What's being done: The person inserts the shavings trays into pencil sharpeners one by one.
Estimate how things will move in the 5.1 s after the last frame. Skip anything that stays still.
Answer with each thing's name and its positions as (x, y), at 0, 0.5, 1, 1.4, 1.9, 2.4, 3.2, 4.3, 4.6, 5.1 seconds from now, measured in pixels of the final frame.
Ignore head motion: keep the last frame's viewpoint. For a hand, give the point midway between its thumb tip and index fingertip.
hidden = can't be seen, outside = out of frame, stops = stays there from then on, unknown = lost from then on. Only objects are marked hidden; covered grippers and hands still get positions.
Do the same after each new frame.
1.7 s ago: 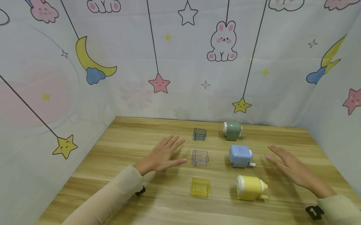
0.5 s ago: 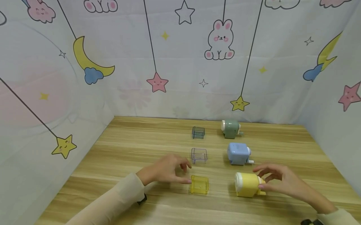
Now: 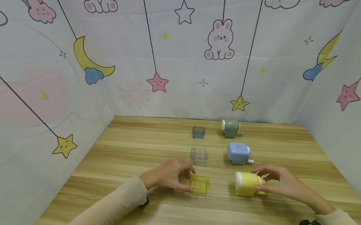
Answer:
transparent yellow shavings tray: (199, 184) (200, 184) (200, 184) (201, 183) (203, 184) (207, 184) (210, 184) (215, 184) (218, 184) (222, 185)
left hand: (190, 180) (191, 182) (191, 182) (192, 182) (194, 182) (198, 182) (201, 181) (205, 183) (208, 183) (213, 184)

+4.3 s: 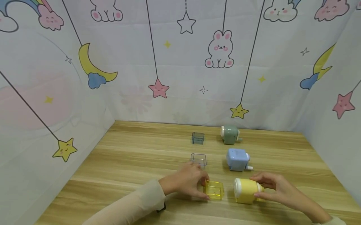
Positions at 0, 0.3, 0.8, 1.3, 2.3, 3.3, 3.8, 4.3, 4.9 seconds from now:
transparent yellow shavings tray: (214, 190) (217, 190) (222, 191) (225, 191) (228, 192) stops
left hand: (205, 188) (207, 189) (212, 189) (216, 189) (220, 191) (223, 191) (226, 191) stops

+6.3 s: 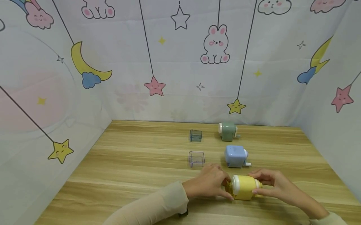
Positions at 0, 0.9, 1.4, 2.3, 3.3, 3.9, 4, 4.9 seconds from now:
left hand: (228, 190) (229, 191) (229, 190) (226, 190) (184, 170) (187, 154) (188, 154) (189, 157)
right hand: (248, 183) (248, 183) (248, 183) (248, 183) (249, 156) (239, 150) stops

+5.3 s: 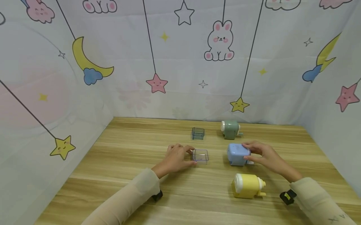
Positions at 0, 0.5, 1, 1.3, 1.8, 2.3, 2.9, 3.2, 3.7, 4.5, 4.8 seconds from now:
clear purple-tinted shavings tray: (200, 156) (203, 156) (206, 157) (209, 157) (213, 157) (217, 157) (220, 157) (222, 157) stops
left hand: (192, 155) (195, 155) (198, 155) (201, 155) (204, 155) (208, 155) (211, 155) (213, 155) (214, 156) (216, 155) (217, 155)

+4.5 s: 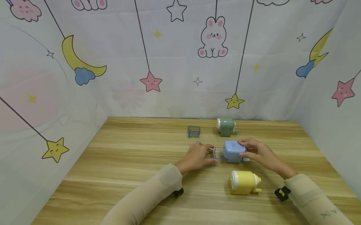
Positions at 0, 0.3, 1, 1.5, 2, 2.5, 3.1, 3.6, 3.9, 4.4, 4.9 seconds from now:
left hand: (212, 153) (213, 153) (215, 153) (217, 153) (217, 153) (218, 153) (219, 153) (220, 153) stops

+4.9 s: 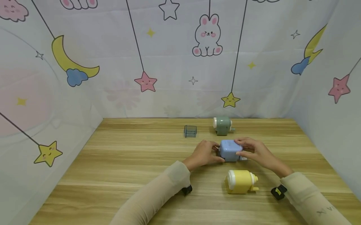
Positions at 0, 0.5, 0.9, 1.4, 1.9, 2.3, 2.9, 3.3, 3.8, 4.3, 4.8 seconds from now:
left hand: (219, 153) (220, 153) (219, 153) (218, 152) (209, 151) (193, 146) (176, 135) (178, 130) (183, 130) stops
right hand: (232, 147) (233, 146) (232, 147) (233, 147) (232, 146) (235, 141) (237, 134) (231, 123) (223, 121) stops

